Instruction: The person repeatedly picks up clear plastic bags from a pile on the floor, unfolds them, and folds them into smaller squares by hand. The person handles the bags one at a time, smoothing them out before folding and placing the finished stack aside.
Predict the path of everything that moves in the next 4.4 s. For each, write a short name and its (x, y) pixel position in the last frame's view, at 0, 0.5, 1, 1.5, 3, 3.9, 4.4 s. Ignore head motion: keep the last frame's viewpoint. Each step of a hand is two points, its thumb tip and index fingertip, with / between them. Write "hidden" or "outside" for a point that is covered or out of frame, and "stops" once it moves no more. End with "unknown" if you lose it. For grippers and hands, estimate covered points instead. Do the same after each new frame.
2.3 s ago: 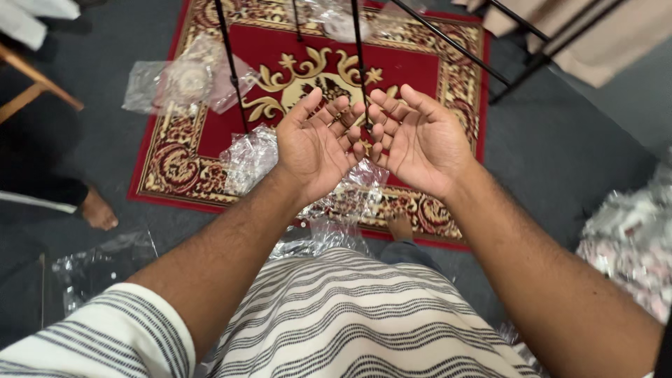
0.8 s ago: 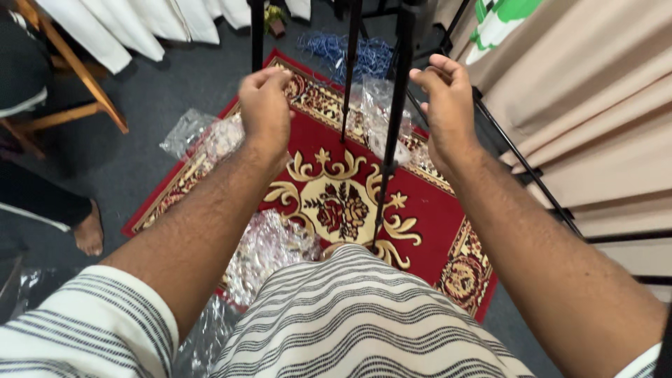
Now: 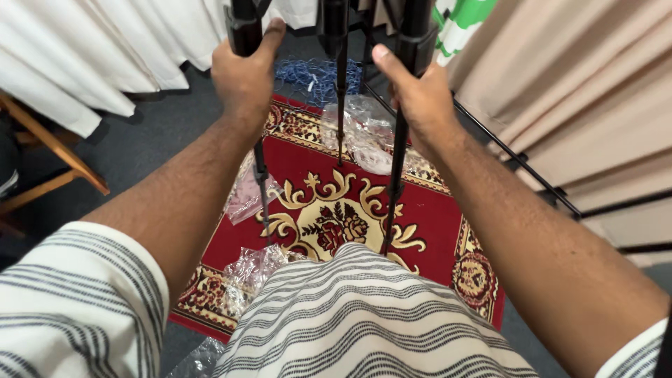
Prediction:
black tripod: (340, 89) (484, 139) (671, 329) outside outside outside outside
left hand: (278, 24)/(266, 59) (548, 100)/(514, 107) outside unknown
right hand: (378, 56)/(393, 75) outside outside outside outside outside outside

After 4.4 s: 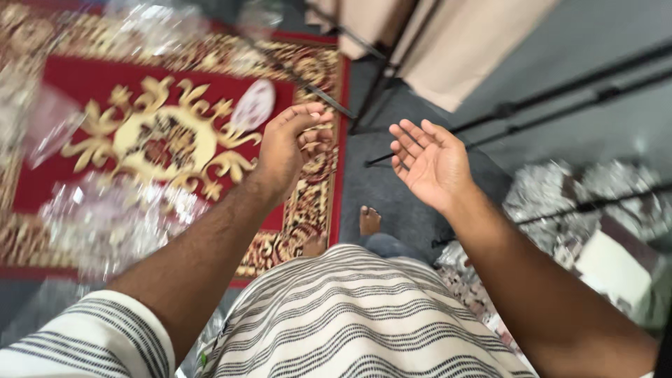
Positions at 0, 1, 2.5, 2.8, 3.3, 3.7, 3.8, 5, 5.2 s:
translucent white plastic bag: (252, 105) (252, 105) (254, 101) (236, 101) (159, 112) (171, 216) (169, 232) outside outside
left hand: (313, 118)/(319, 110) (177, 105)/(183, 100) (233, 79)/(247, 91) (187, 67)/(205, 81) (101, 116)/(107, 109) (109, 264)/(110, 256) (109, 298)/(109, 289) outside outside
right hand: (428, 124)/(408, 125) (234, 49)/(228, 63) (256, 98)/(253, 82) (227, 111)/(202, 79) (125, 60)/(108, 44) (164, 183)/(167, 176) (164, 197)/(165, 188) outside outside

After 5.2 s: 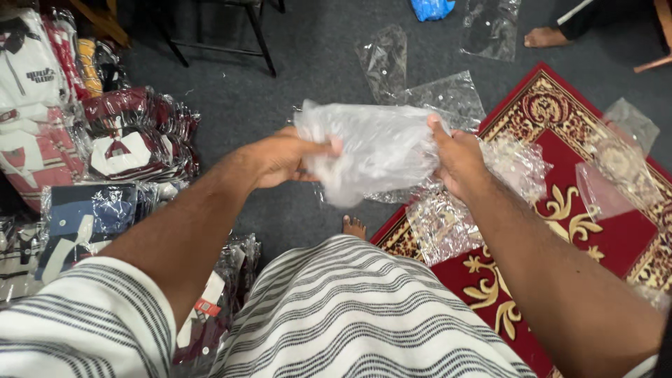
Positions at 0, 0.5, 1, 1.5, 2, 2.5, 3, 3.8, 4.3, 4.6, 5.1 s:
translucent white plastic bag: (370, 150) (368, 89) outside outside outside outside outside outside outside outside outside
left hand: (328, 139)/(333, 134) (315, 45)/(318, 63) outside outside outside outside outside outside outside outside outside
right hand: (433, 121)/(429, 131) (439, 69)/(426, 76) (379, 16)/outside (332, 6)/outside outside outside outside outside outside outside outside

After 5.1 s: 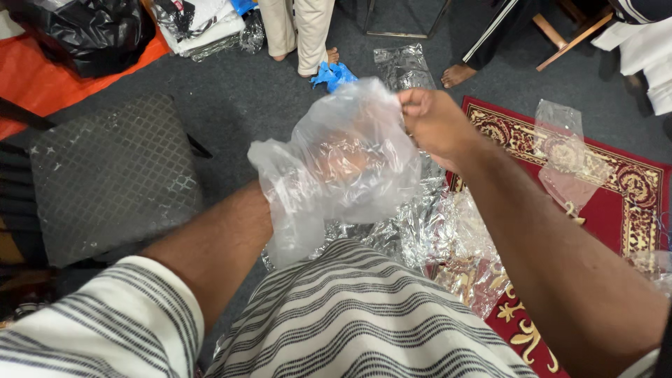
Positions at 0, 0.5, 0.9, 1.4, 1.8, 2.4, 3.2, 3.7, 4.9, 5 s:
translucent white plastic bag: (338, 166) (356, 156) (377, 147) (373, 180) (364, 167) (372, 174) (384, 178) (368, 178) (385, 189) (388, 190)
left hand: (341, 88)/(391, 104) (306, 164)/(309, 179) (308, 146)/(311, 140) (362, 181)/(356, 151) (359, 155)/(344, 139) (353, 157)/(342, 137) (347, 136)/(338, 126) (344, 125)/(332, 117) (382, 143)/(385, 133) (385, 143)/(385, 132)
right hand: (392, 116)/(390, 108) (429, 117)/(423, 116) (445, 134)/(433, 134) (402, 138)/(396, 153) (401, 155)/(409, 133) (424, 149)/(432, 128) (445, 152)/(453, 150) (451, 154)/(447, 153) (415, 137)/(414, 144) (425, 130)/(422, 148)

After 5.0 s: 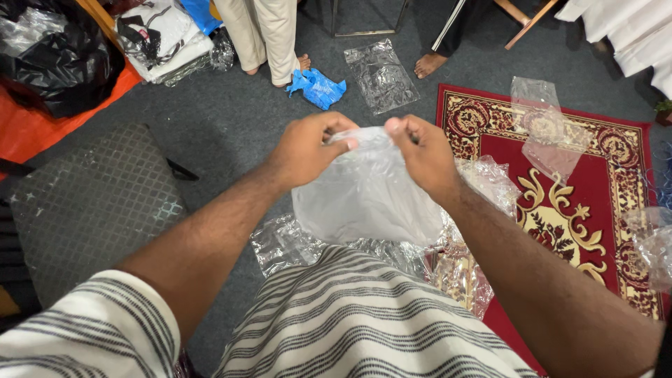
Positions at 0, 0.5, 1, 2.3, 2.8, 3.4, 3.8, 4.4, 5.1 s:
translucent white plastic bag: (364, 189) (341, 178) (332, 179) (337, 159) (354, 172) (325, 174) (323, 140) (331, 156) (370, 157)
left hand: (353, 144)/(352, 134) (350, 130)/(345, 124) (338, 121)/(330, 122) (280, 99)/(283, 105) (330, 147)/(320, 110) (306, 77)/(294, 78) (237, 54)/(230, 67) (226, 91)/(223, 108) (293, 152)/(307, 157)
right hand: (391, 126)/(391, 143) (374, 140)/(376, 149) (369, 151)/(372, 146) (426, 136)/(421, 138) (391, 129)/(393, 124) (389, 169)/(400, 158) (433, 123)/(427, 122) (459, 97)/(446, 105) (473, 121)/(437, 134)

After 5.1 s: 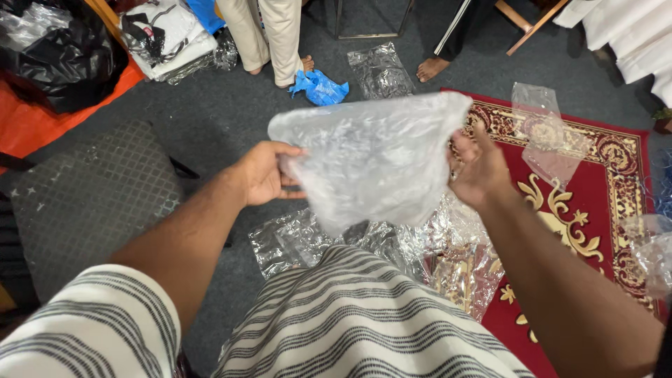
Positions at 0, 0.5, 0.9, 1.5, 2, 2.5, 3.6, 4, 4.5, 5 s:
translucent white plastic bag: (373, 158) (369, 189) (339, 180) (337, 176) (325, 156) (326, 186) (348, 170) (384, 124) (365, 124) (348, 170)
left hand: (297, 151)/(310, 157) (286, 147)/(302, 166) (286, 156)/(294, 151) (273, 153)/(270, 155) (256, 144)/(250, 144) (267, 142)/(267, 146) (353, 122)/(364, 126) (264, 55)/(305, 101) (294, 113)/(292, 114) (276, 127)/(265, 113)
right hand: (475, 123)/(439, 136) (420, 153)/(386, 157) (396, 182)/(375, 189) (412, 198)/(404, 200) (416, 191)/(414, 187) (390, 190)/(386, 186) (400, 163)/(392, 112) (424, 115)/(423, 109) (433, 124)/(427, 118) (423, 152)/(437, 123)

